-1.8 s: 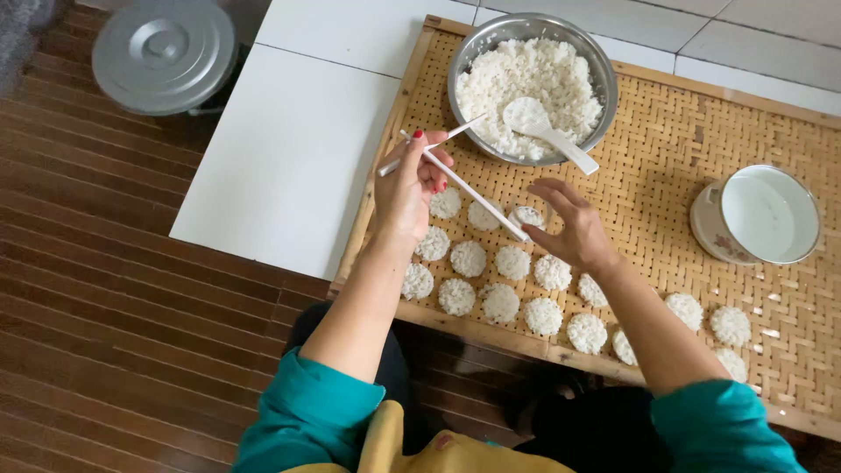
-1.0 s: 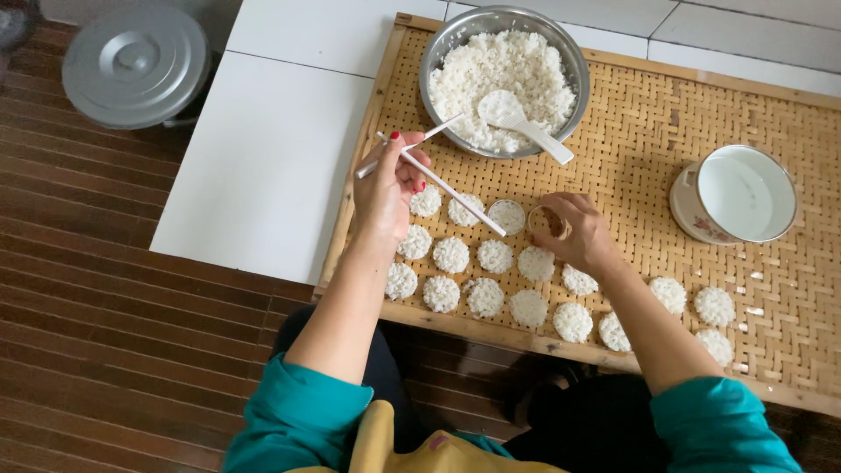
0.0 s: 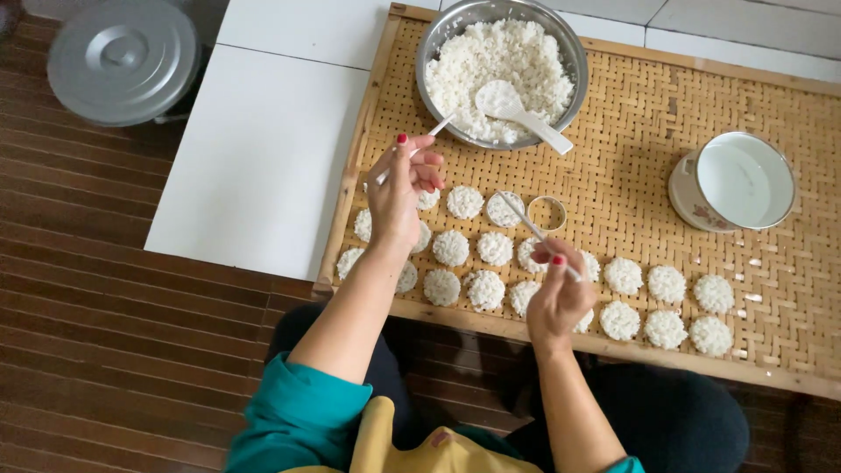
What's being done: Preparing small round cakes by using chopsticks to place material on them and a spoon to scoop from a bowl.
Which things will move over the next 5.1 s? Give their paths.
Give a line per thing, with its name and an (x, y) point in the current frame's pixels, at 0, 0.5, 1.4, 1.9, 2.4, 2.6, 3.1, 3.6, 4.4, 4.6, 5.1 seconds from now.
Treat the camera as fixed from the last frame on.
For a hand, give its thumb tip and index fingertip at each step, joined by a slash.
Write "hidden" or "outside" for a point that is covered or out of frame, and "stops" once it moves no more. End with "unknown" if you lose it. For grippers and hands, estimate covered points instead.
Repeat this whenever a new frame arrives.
white chopstick: (540, 236) (505, 243) (507, 239) (506, 240) (505, 242) (507, 243) (501, 243) (508, 226) (422, 179) (420, 174) (418, 171)
white chopstick: (417, 147) (423, 149) (427, 149) (426, 149) (425, 150) (424, 151) (427, 150) (428, 150) (404, 133) (402, 128) (402, 121)
white plastic rice spoon: (519, 113) (519, 113) (519, 113) (519, 113) (519, 113) (519, 113) (519, 113) (519, 113) (507, 110) (508, 100) (525, 56)
left hand: (401, 141)/(429, 138) (408, 140)/(436, 141) (410, 140)/(437, 139) (410, 139)/(437, 138) (411, 141)/(437, 141) (411, 142)/(438, 140) (413, 141)/(439, 141) (425, 147)/(444, 144) (387, 125)/(412, 130) (385, 120)/(410, 123) (386, 114)/(412, 118)
right hand: (560, 252)/(542, 238) (506, 251)/(500, 239) (514, 254)/(507, 243) (511, 255)/(504, 243) (510, 257)/(503, 246) (514, 255)/(506, 244) (506, 255)/(497, 246) (513, 262)/(506, 244) (527, 130)/(532, 123) (526, 123)/(531, 114) (551, 72)/(539, 65)

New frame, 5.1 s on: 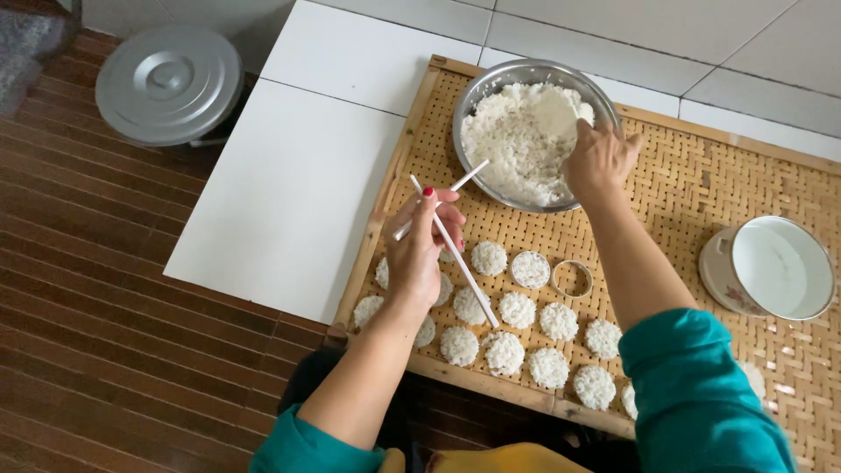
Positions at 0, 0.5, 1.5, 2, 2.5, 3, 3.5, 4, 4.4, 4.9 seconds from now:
white chopstick: (455, 251) (456, 247) (466, 215) (461, 208) (462, 209) (463, 208) (464, 206) (466, 207) (467, 208) (457, 207)
white chopstick: (443, 198) (439, 203) (449, 185) (447, 178) (448, 180) (451, 173) (449, 174) (454, 172) (456, 175) (447, 170)
white plastic rice spoon: (568, 127) (572, 156) (527, 171) (510, 179) (542, 183) (514, 191) (520, 176) (517, 190) (520, 191) (571, 203)
left hand: (428, 191)/(453, 195) (423, 194)/(449, 198) (423, 186)/(450, 181) (420, 186)/(447, 179) (421, 186)/(447, 178) (426, 181)/(449, 173) (424, 180)/(449, 172) (426, 180)/(453, 171) (427, 178)/(453, 170) (419, 178)/(445, 171)
right hand: (593, 145)/(580, 135) (611, 177)/(593, 164) (550, 191)/(545, 183) (553, 190)/(529, 176) (578, 196)/(563, 185) (539, 209)/(524, 190) (546, 195)/(532, 175) (549, 206)/(535, 189) (551, 211)/(539, 195) (616, 232)/(605, 209)

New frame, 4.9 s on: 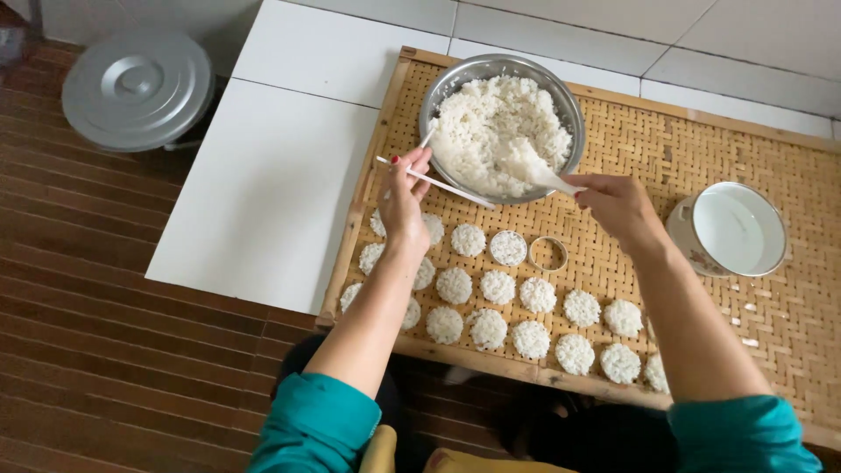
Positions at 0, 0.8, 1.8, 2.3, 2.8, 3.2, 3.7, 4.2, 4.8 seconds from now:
white chopstick: (434, 181) (435, 182) (438, 182) (443, 172) (509, 193) (645, 247) (623, 277) (613, 270) (607, 270)
white chopstick: (422, 146) (419, 147) (420, 153) (421, 157) (463, 188) (523, 242) (523, 257) (523, 258) (519, 265)
white plastic rice spoon: (541, 172) (589, 248) (601, 240) (530, 151) (524, 156) stops
left hand: (395, 154)/(420, 148) (389, 156)/(415, 147) (394, 156)/(420, 147) (397, 158)/(422, 151) (441, 185)/(466, 177) (525, 235)/(535, 234) (529, 255)/(523, 259) (526, 257)/(525, 261) (523, 263)/(523, 268)
right hand: (584, 198)/(574, 177) (621, 273)/(610, 254) (628, 278)/(622, 253) (559, 172)/(550, 157) (552, 230)/(544, 196) (691, 252)/(677, 247) (648, 278)/(633, 276) (637, 270)/(621, 270) (633, 266)/(622, 269)

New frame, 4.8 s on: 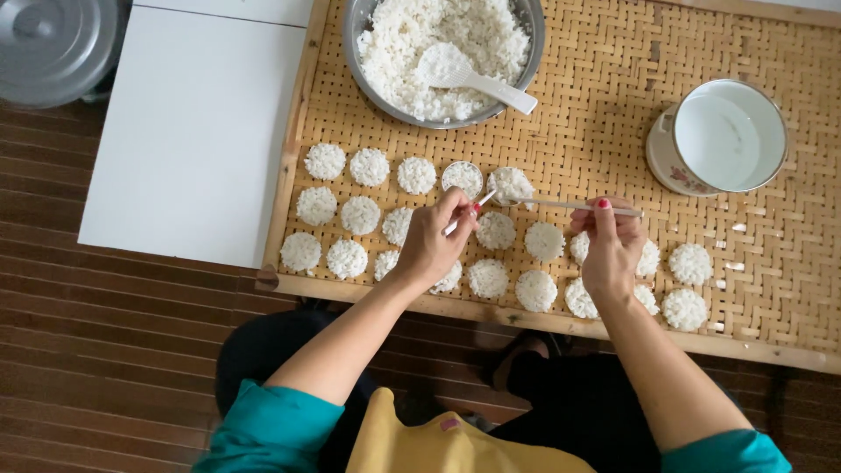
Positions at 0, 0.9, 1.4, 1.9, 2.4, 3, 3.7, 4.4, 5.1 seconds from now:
white chopstick: (577, 206) (575, 206) (576, 202) (575, 196) (586, 191) (576, 193) (585, 190) (610, 195) (584, 206)
white chopstick: (470, 212) (470, 212) (470, 207) (472, 208) (470, 205) (476, 206) (478, 206) (483, 212) (490, 223)
left hand: (475, 209)/(475, 214) (473, 211)/(474, 218) (472, 210)/(471, 217) (470, 208)/(470, 217) (474, 204)/(470, 212) (478, 210)/(476, 214) (480, 208)/(481, 213) (490, 211)/(489, 218) (492, 227)/(488, 230)
right hand: (606, 200)/(593, 203) (612, 199)/(599, 201) (609, 198)/(596, 198) (614, 194)/(601, 195) (625, 192)/(612, 191) (610, 193)/(598, 193) (623, 188)/(609, 187) (645, 188)/(626, 192) (610, 196)/(590, 202)

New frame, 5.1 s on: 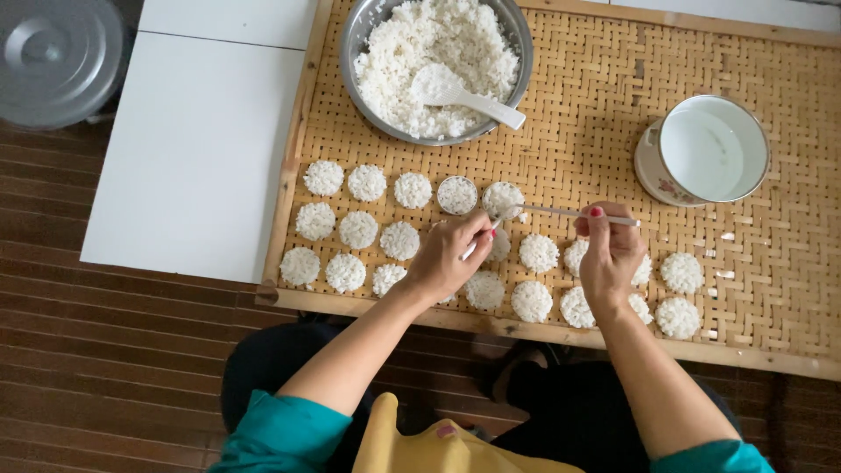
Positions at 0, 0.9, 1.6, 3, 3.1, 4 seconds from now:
white chopstick: (578, 214) (572, 216) (573, 213) (583, 208) (583, 211) (562, 208)
right hand: (603, 205)/(584, 211) (594, 210)/(576, 215) (602, 206)/(582, 210) (609, 202)/(590, 208) (610, 204)/(589, 207) (580, 208)/(564, 209)

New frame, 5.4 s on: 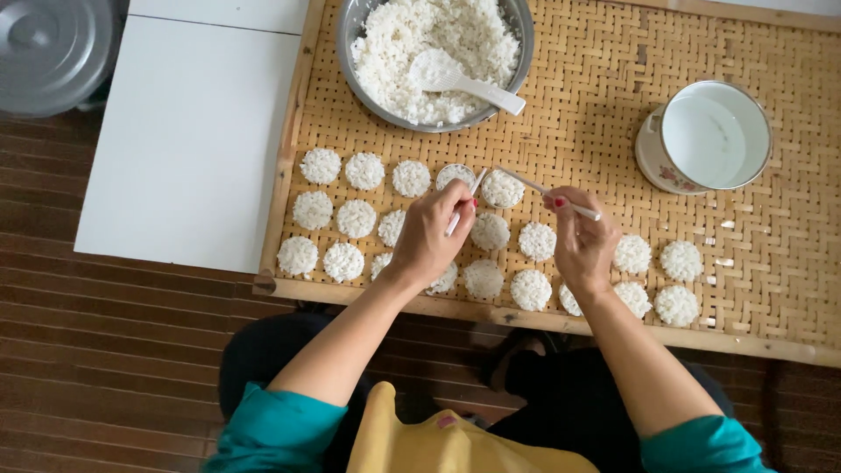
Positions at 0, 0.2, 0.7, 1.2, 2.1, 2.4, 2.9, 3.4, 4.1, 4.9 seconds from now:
white chopstick: (548, 192) (549, 196) (542, 201) (552, 203) (563, 206) (557, 208) (561, 209) (571, 206) (568, 202) (547, 207)
right hand: (566, 196)/(551, 192) (559, 197)/(551, 196) (557, 201)/(545, 201) (569, 201)/(553, 200) (584, 200)/(566, 204) (577, 202)/(562, 205) (578, 202)/(561, 211) (593, 198)/(575, 204) (589, 199)/(571, 203) (564, 203)/(552, 207)

